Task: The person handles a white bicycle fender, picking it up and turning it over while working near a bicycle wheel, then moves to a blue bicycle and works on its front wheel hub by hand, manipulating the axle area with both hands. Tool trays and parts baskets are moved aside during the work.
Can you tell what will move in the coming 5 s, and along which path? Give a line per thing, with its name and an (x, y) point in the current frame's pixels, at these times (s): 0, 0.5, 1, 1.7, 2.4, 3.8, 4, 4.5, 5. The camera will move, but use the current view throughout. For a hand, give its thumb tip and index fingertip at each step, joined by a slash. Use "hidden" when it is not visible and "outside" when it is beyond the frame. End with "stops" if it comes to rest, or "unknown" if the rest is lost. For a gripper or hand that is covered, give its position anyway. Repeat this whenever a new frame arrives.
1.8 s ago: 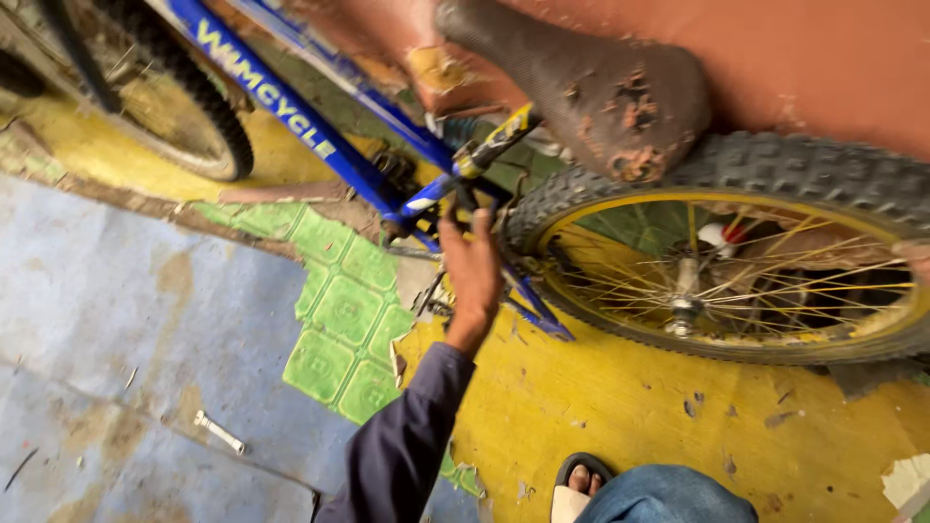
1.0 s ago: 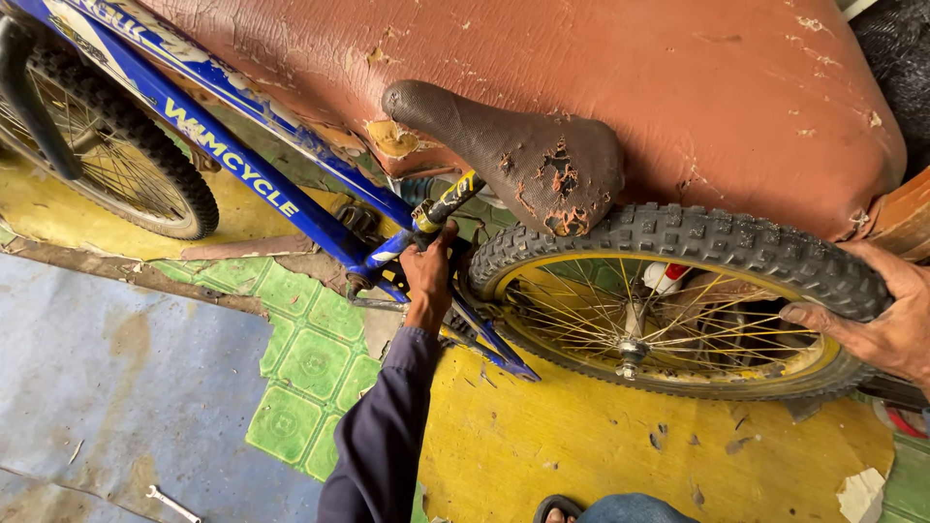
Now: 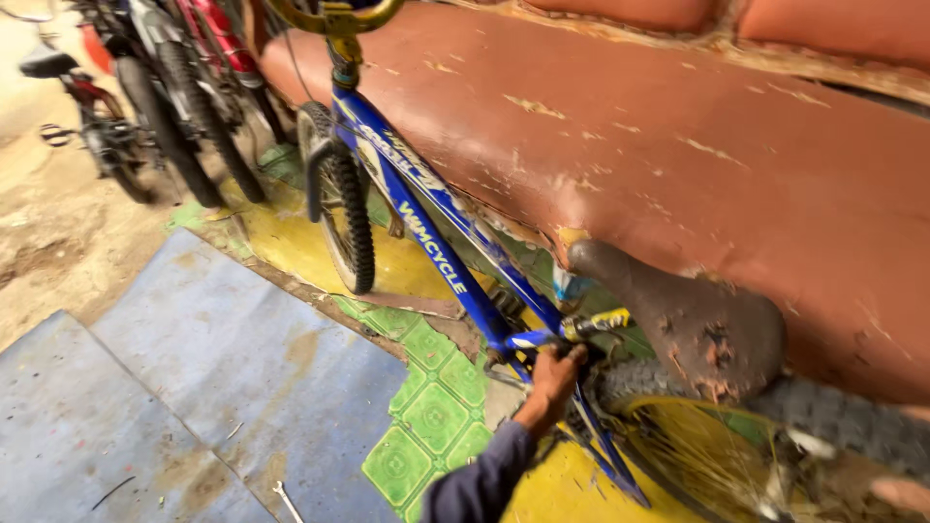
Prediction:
blue Wimcycle bicycle: (480, 283) (648, 395) stops
yellow-rimmed wheel with knobby tire: (777, 443) (817, 488) (831, 479) (843, 476) stops
left hand: (583, 346)/(585, 349) (562, 277)/(538, 265) (592, 352)/(573, 326) (607, 457)/(612, 423) (646, 517)/(651, 488) outside outside outside outside
right hand: (852, 499)/(863, 449) (873, 494)/(891, 430) (886, 447)/(918, 383) outside outside outside outside outside outside

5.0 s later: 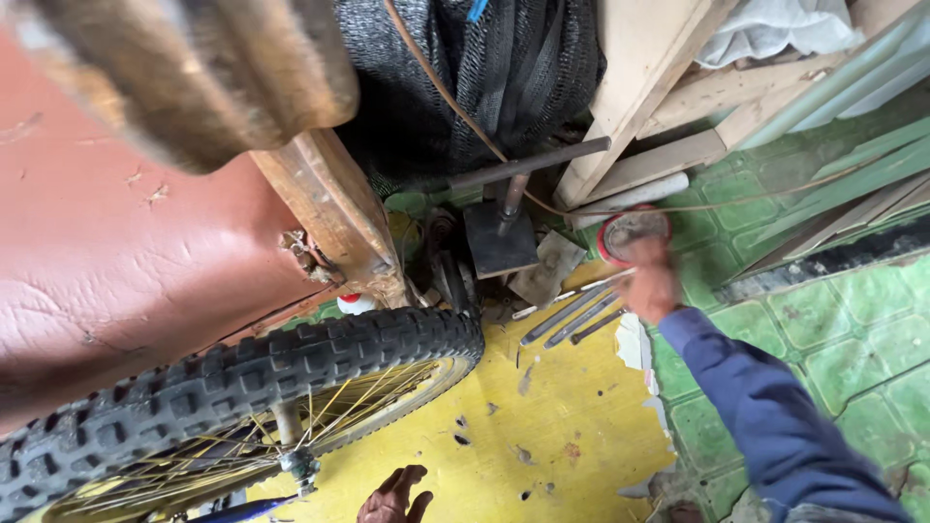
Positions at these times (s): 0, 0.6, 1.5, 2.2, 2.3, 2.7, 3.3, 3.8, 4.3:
white tub of small parts: (635, 240) (624, 282) (491, 432) (488, 432) (495, 428) (531, 405) stops
red-rimmed oval lid: (635, 232) (631, 271) (488, 418) (444, 427) (436, 436) (501, 456) (487, 469) stops
small metal tool: hidden hidden hidden hidden hidden hidden hidden (429, 406) (406, 392)
left hand: (429, 496)/(424, 468) (455, 482)/(443, 455) (490, 446)/(482, 400) (475, 454)/(438, 410) (469, 465)/(428, 422) (517, 503)/(484, 438) (460, 444)/(441, 424) (433, 423)/(428, 403) (418, 391)/(415, 373)
right hand: (618, 274)/(631, 249) (646, 278)/(647, 284) (509, 417)/(520, 406) (522, 414)/(522, 408) (531, 404)/(532, 400) (568, 382)/(562, 375) (536, 425)/(517, 420) (441, 411)/(434, 396) (423, 392)/(411, 384)

